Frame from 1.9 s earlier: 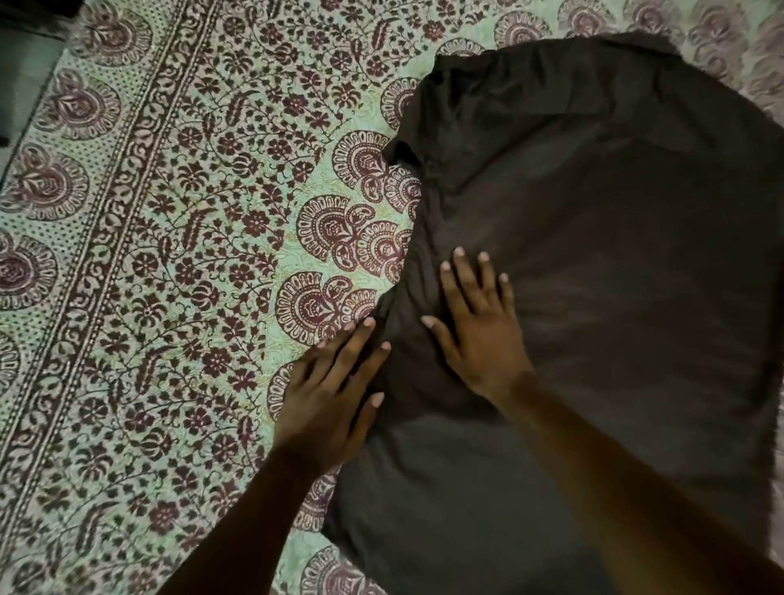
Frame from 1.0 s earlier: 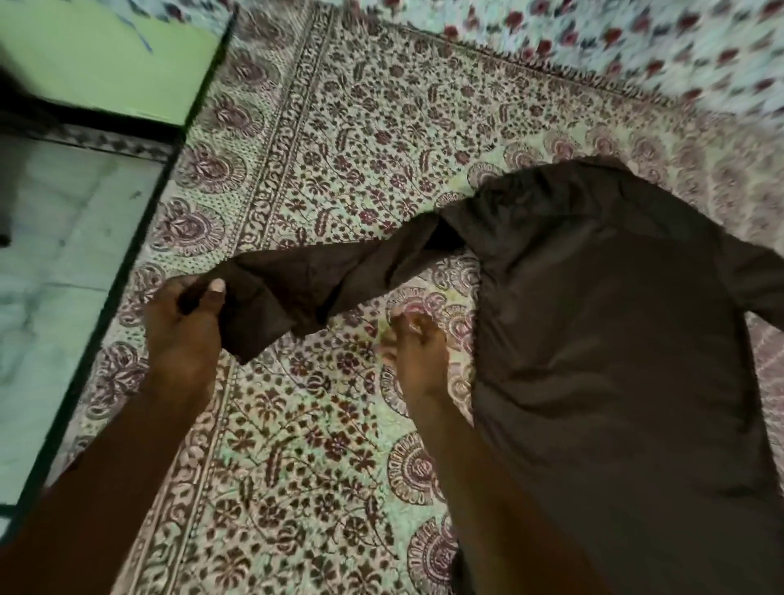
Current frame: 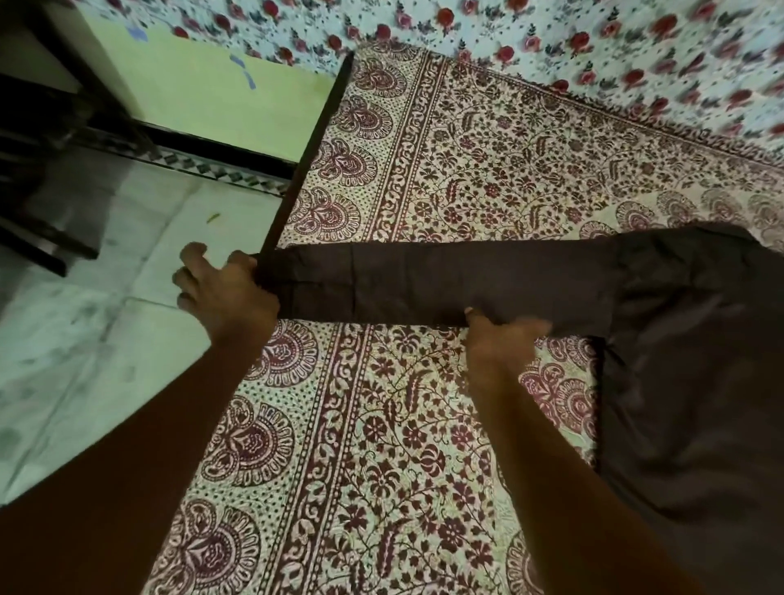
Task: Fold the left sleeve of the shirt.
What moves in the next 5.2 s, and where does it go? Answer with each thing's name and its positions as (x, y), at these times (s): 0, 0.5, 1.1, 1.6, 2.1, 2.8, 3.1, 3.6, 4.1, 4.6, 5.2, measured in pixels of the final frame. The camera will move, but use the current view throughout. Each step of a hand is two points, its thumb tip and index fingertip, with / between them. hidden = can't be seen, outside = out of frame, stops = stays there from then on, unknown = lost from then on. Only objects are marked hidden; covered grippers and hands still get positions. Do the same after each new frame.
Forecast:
dark brown long-sleeved shirt: (692, 393) (682, 375) (766, 413) (755, 431) (766, 431) (760, 430) (777, 418) (767, 429) (743, 407) (637, 319) (543, 294)
left hand: (260, 295)/(257, 275) (352, 300)/(346, 267) (530, 307)/(534, 282) (625, 244)/(614, 221) (656, 299)/(654, 273) (600, 291)/(603, 256) (598, 285)/(603, 254) (599, 286)/(602, 256) (493, 311)/(467, 270) (386, 310)/(358, 277) (258, 303)/(234, 293)
right hand: (470, 310)/(511, 316) (394, 293)/(395, 257) (616, 318)/(625, 301) (645, 349)/(671, 330) (657, 355)/(669, 330) (665, 317)/(693, 299) (621, 381)/(634, 336) (612, 385)/(623, 337) (566, 301)/(595, 271) (457, 276)/(496, 247) (295, 311)/(329, 256)

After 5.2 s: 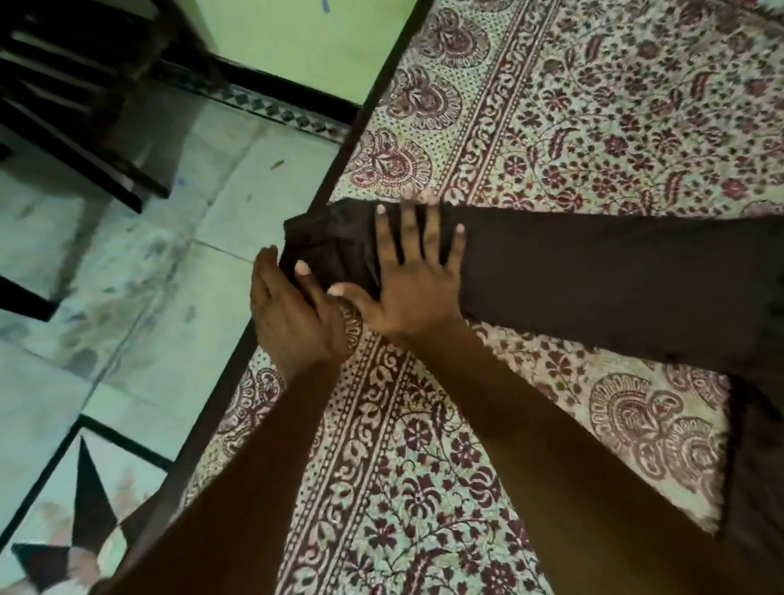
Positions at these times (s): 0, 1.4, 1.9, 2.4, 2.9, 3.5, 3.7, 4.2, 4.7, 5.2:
dark brown long-sleeved shirt: (686, 301) outside outside outside outside outside outside outside outside outside
left hand: (297, 264)/(273, 250) (399, 262)/(367, 237) (605, 306)/(592, 259) (736, 387)/(743, 320) (753, 528)/(755, 455) (766, 535)/(774, 465) (771, 538)/(773, 464) (772, 539)/(775, 467) outside outside
right hand: (338, 279)/(388, 215) (508, 298)/(516, 241) (707, 318)/(735, 286) (767, 475)/outside outside outside outside outside outside outside

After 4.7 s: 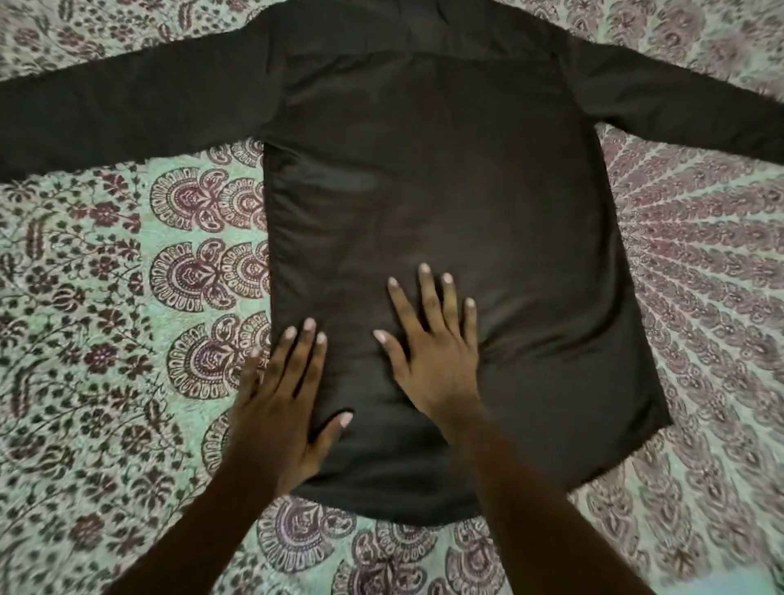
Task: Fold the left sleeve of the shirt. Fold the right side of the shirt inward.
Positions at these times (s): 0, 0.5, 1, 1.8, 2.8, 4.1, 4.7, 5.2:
dark brown long-sleeved shirt: (441, 233) (442, 242) (437, 233) (454, 237) (460, 242) (370, 201) (123, 97) (157, 88)
left hand: (343, 410)/(314, 338) (362, 374)/(328, 303) (378, 399)/(337, 320) (416, 416)/(397, 342) (385, 464)/(356, 383) (19, 281)/outside outside outside
right hand: (382, 333)/(401, 282) (374, 301)/(390, 256) (516, 388)/(548, 345) (504, 253)/(529, 219) (576, 440)/(629, 401) (139, 293)/(149, 268) outside outside

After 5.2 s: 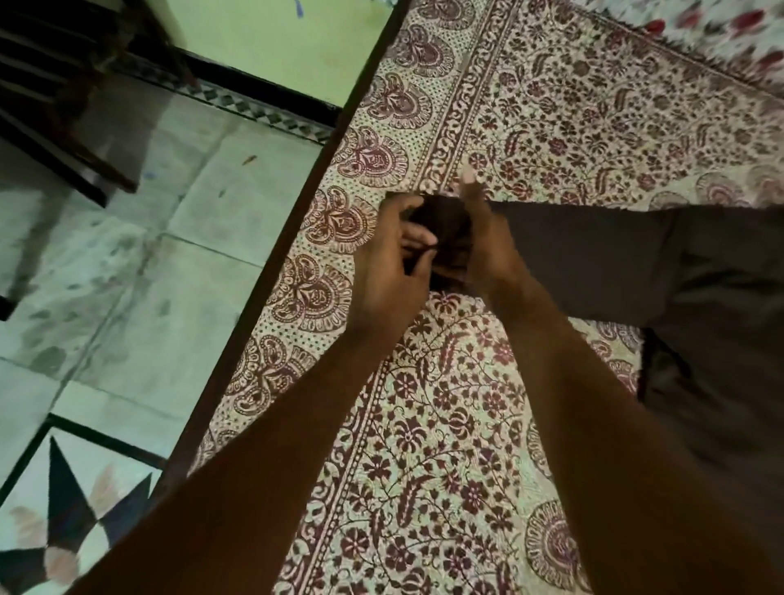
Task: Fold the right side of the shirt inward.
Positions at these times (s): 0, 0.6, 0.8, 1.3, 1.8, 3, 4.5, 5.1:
dark brown long-sleeved shirt: (698, 331) outside outside (736, 422) (699, 408) (733, 415) outside outside
left hand: (426, 257)/(411, 202) (521, 275)/(519, 225) (600, 283)/(597, 249) outside outside outside outside outside
right hand: (457, 173)/(424, 214) (737, 288)/(774, 261) outside outside outside outside outside outside

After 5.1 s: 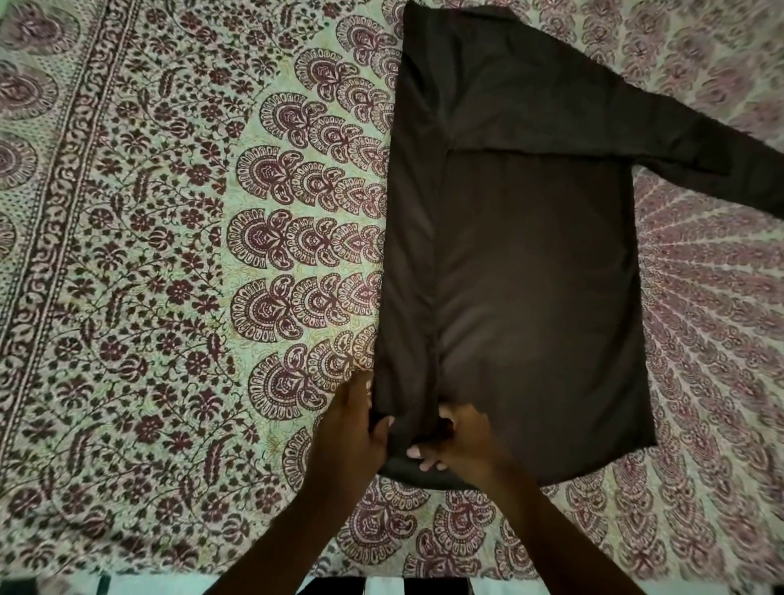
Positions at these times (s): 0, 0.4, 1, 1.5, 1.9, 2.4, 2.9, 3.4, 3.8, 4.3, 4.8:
dark brown long-sleeved shirt: (521, 233) (521, 230) (521, 232) (514, 224) (509, 223) (515, 223) (519, 194) (505, 168) (505, 160) (508, 155) (503, 172)
left hand: (386, 418)/(372, 374) (375, 414)/(365, 398) (376, 421)/(374, 338) (376, 407)/(376, 318) (368, 414)/(370, 339) (406, 283)/(392, 235) (416, 276)/(395, 207) stops
right hand: (410, 453)/(415, 429) (415, 399)/(423, 396) (412, 358)/(417, 328) (406, 285)/(398, 239) (407, 232)/(406, 191) (428, 180)/(424, 147) (414, 137)/(412, 102) (408, 76)/(413, 43) (429, 25)/(439, 17) (414, 45)/(419, 22) (385, 71)/(402, 37)

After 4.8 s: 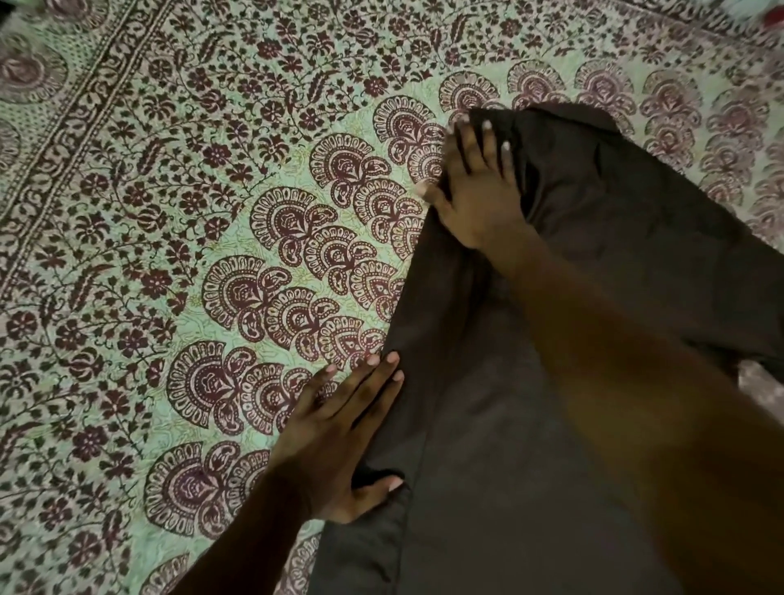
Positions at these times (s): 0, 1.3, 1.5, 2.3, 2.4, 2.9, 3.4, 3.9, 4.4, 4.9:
dark brown long-sleeved shirt: (551, 362) (562, 486) (568, 483) (565, 376) (565, 373) (616, 400) (653, 486) (577, 481) (567, 465) (569, 462)
left hand: (397, 477)/(389, 371) outside outside (678, 408)/(644, 315) (675, 405)/(644, 316) (654, 403)/(649, 318) (592, 407)/(563, 356) (424, 515)/(434, 457) (402, 541)/(418, 474) outside/(411, 498)
right hand: (422, 181)/(456, 135) outside/(392, 594) (503, 593)/(504, 555) outside outside outside outside outside outside outside/(441, 566)

